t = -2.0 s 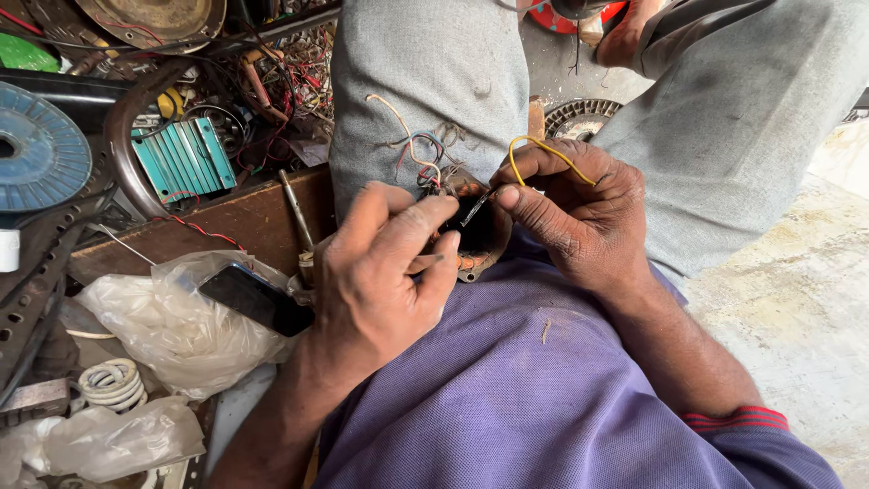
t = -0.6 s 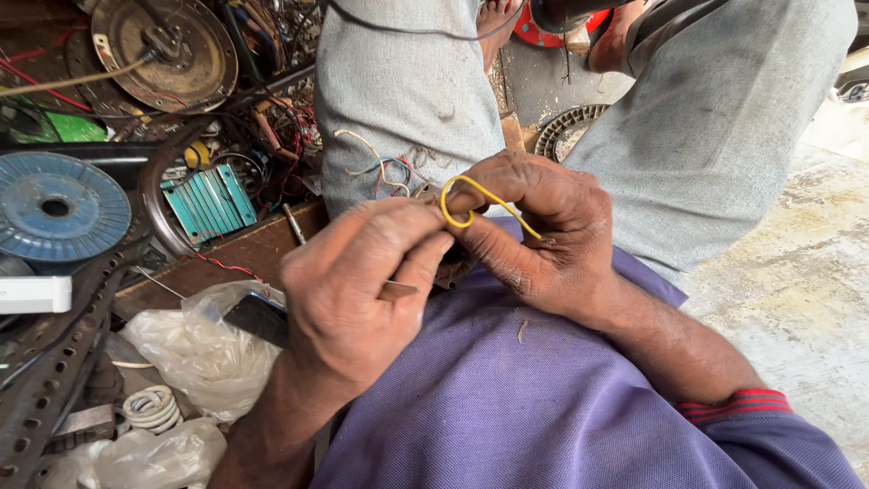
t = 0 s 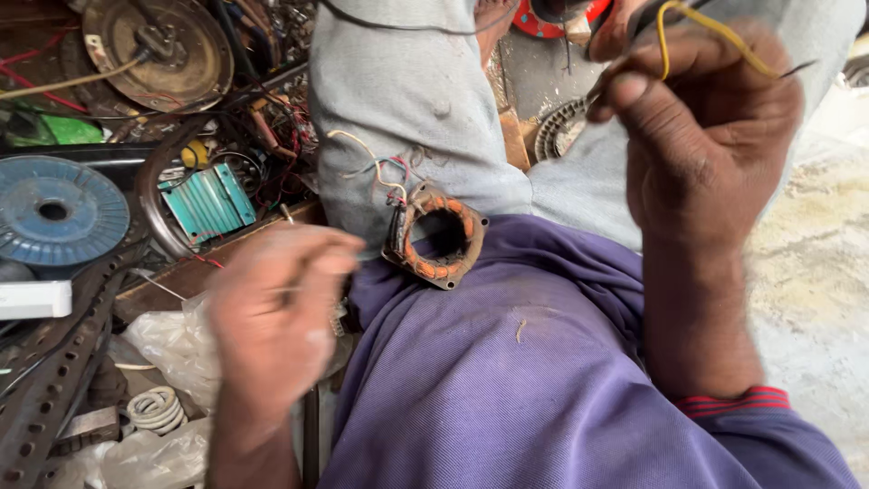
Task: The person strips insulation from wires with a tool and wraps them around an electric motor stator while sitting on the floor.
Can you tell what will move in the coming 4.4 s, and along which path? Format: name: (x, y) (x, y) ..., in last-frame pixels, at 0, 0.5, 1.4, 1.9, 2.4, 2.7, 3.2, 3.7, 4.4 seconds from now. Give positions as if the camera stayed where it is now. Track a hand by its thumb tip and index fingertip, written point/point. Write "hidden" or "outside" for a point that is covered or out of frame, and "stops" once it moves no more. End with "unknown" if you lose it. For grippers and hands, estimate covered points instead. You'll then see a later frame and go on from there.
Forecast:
yellow wire: (690, 14) (558, 128) (534, 154) (423, 295) (401, 287) (390, 289) (421, 314) (411, 331) (372, 287)
flat metal blade: (288, 293) (274, 269) (329, 241) (432, 410) (387, 360) (353, 360) (336, 349) (288, 417) (169, 357)
left hand: (341, 239)/(350, 235) (308, 247)/(295, 240) (327, 244)/(324, 241) (431, 335)/(439, 303) (396, 294)/(377, 285) (378, 282)/(354, 285) (371, 309)/(381, 298) (370, 333)/(369, 311) (268, 314)/(254, 310)
right hand: (628, 84)/(650, 76) (575, 142)/(578, 98) (549, 160)/(556, 119) (449, 292)/(427, 241) (442, 293)/(433, 268) (465, 267)/(446, 245) (415, 339)/(417, 295) (434, 328)/(435, 312) (474, 277)/(488, 261)

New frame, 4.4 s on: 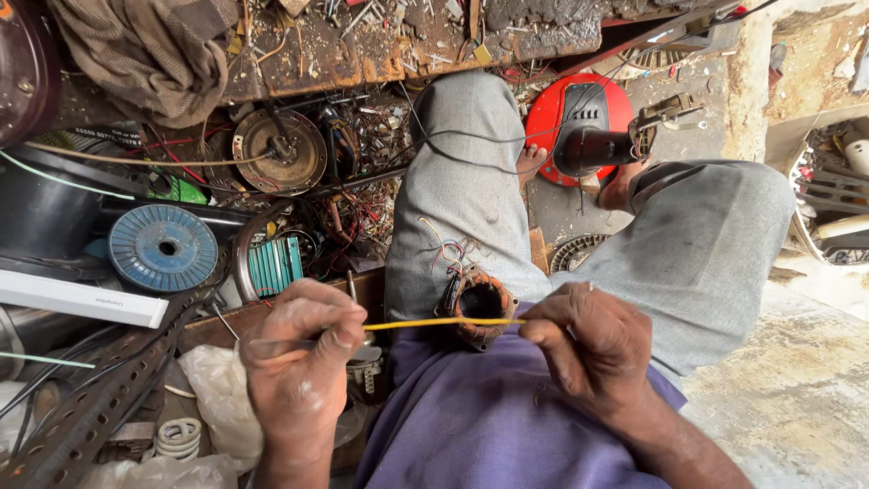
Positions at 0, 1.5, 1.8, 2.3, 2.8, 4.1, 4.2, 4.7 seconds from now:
yellow wire: (441, 322) (377, 300) (390, 302) (385, 294) (377, 287) (351, 251) (342, 252) (375, 220)
flat metal blade: (292, 345) (451, 377) (457, 372) (438, 360) (420, 345) (380, 288) (373, 292) (381, 260)
left hand: (364, 328)/(354, 324) (470, 321)/(462, 297) (480, 326)/(475, 299) (464, 331)/(460, 325) (448, 316)/(449, 303) (413, 260)/(412, 245) (408, 260)/(406, 245) (406, 235)/(404, 220)
right hand: (515, 327)/(526, 318) (526, 292)/(522, 267) (490, 311)/(492, 303) (485, 305)/(487, 301) (469, 304)/(476, 299) (744, 25)/outside (754, 26)/outside (758, 83)/(670, 34)

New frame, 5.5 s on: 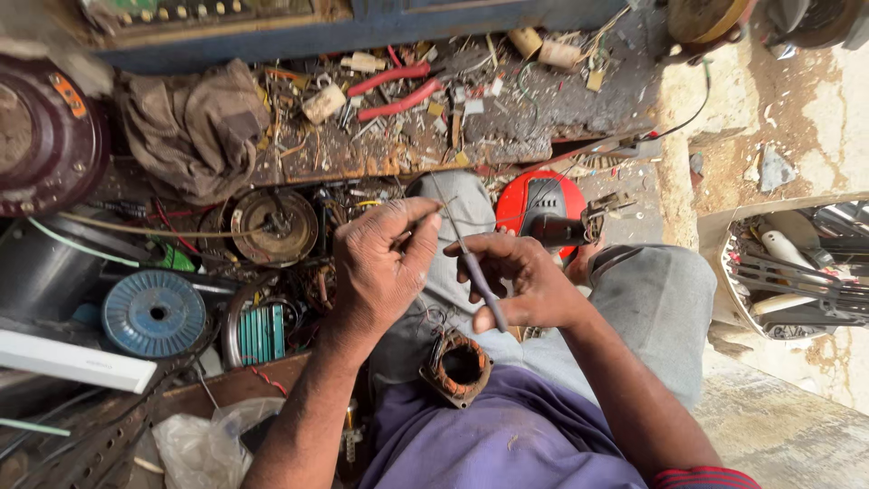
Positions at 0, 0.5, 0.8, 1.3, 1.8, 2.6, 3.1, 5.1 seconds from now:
yellow wire: (437, 208) hidden hidden hidden hidden (417, 208) (425, 213) (386, 299)
grey-handled scissors: (472, 265) (491, 156) outside outside (583, 217) (500, 283) (501, 272) hidden
flat metal blade: (402, 242) (431, 105) outside outside (420, 74) (428, 259) (448, 272) (380, 345)
left hand: (433, 215)/(431, 203) (459, 117)/(474, 89) outside outside (437, 161)/(435, 152) (462, 235)/(456, 232) (472, 247)/(466, 246) (409, 326)/(408, 317)
right hand: (477, 330)/(452, 254) (489, 238)/(469, 175) outside outside (545, 268)/(567, 233) (481, 348)/(492, 262) (482, 333)/(495, 254) unknown

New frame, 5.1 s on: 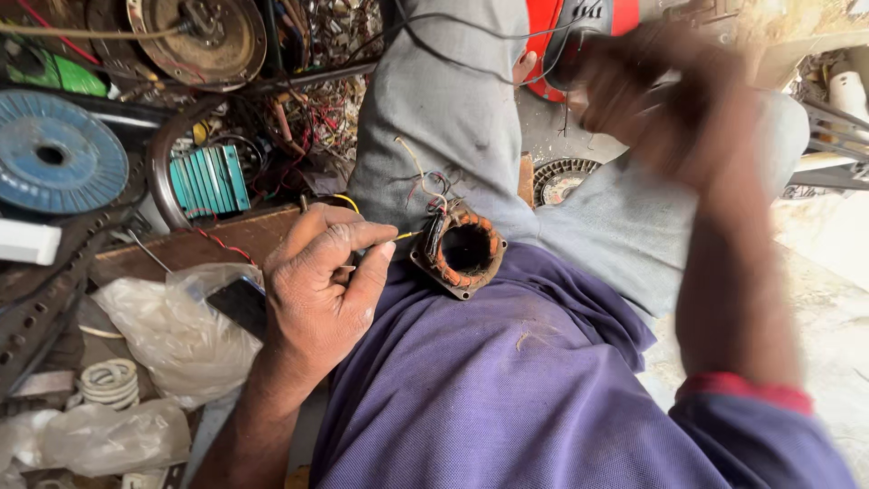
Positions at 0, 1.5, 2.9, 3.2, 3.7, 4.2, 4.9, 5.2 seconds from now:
yellow wire: (353, 206) (398, 235) (626, 180) (636, 132) outside outside stops
grey-handled scissors: hidden outside outside outside outside outside (639, 51) (489, 176)
flat metal blade: (348, 269) (353, 264) hidden hidden hidden outside outside outside
motor stator with copper windings: (462, 250) (443, 260) (450, 258) (450, 258) (450, 258) (450, 258) (450, 258) (467, 248)
left hand: (386, 242)/(384, 232) (385, 243)/(385, 234) (253, 223)/(242, 183) (307, 177)/(318, 146) outside outside (480, 116)/(481, 40) (432, 142)/(435, 70)

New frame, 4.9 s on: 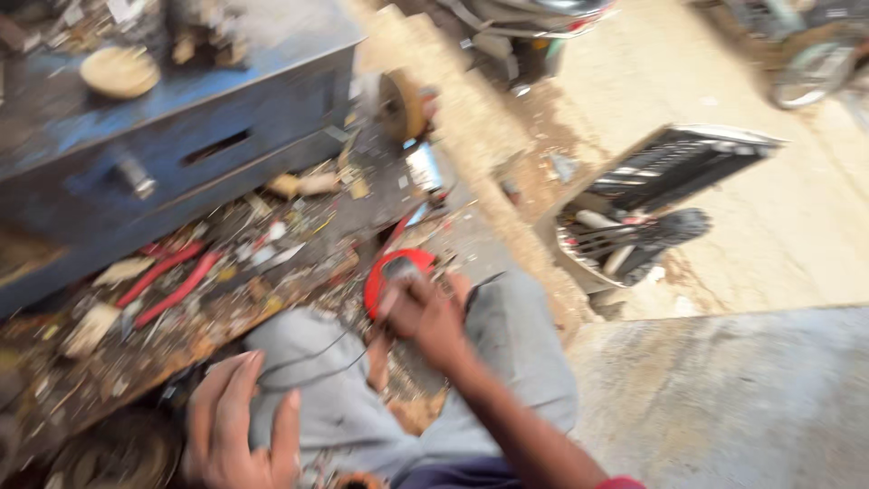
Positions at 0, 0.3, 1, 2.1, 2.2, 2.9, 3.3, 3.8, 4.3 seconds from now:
grey-handled scissors: (396, 283) (320, 413) outside outside outside outside (328, 481) (319, 488) outside
motor stator with copper windings: (356, 481) (360, 465) (370, 426) (357, 453) stops
left hand: (290, 386)/(261, 358) (292, 407)/(271, 368) outside/(285, 462) outside/(325, 468) outside/(328, 466) outside/(300, 472) outside/(330, 460) outside/(310, 471) outside/(281, 473)
right hand: (395, 303)/(395, 299) (358, 438)/(358, 425) (392, 417)/(385, 400) (339, 469)/(335, 453) (339, 471)/(335, 453) (338, 462)/(338, 452) (338, 468)/(335, 451) (336, 461)/(335, 448) (337, 458)/(339, 448)

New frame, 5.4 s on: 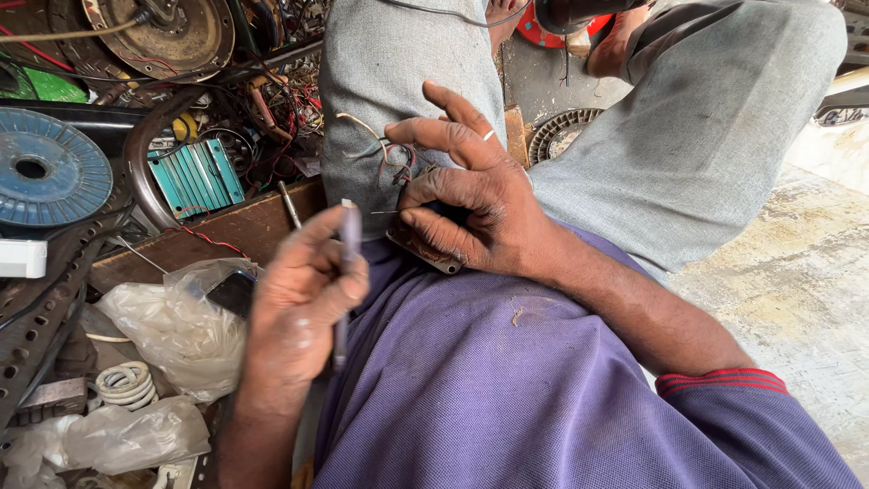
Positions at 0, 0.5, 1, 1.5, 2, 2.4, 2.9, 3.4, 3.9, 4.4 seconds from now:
grey-handled scissors: (348, 265) (398, 253) (299, 243) (353, 210) (360, 204) (333, 208) (365, 198) (370, 195) (320, 195) (305, 236)
left hand: (367, 285)/(352, 215) (398, 287)/(389, 215) (321, 258)/(324, 211) (400, 233)/(359, 165) (404, 228)/(383, 163) (382, 234)/(341, 153) (401, 225)/(374, 144) (408, 225)/(387, 159) (360, 228)/(337, 157) (333, 249)/(335, 213)

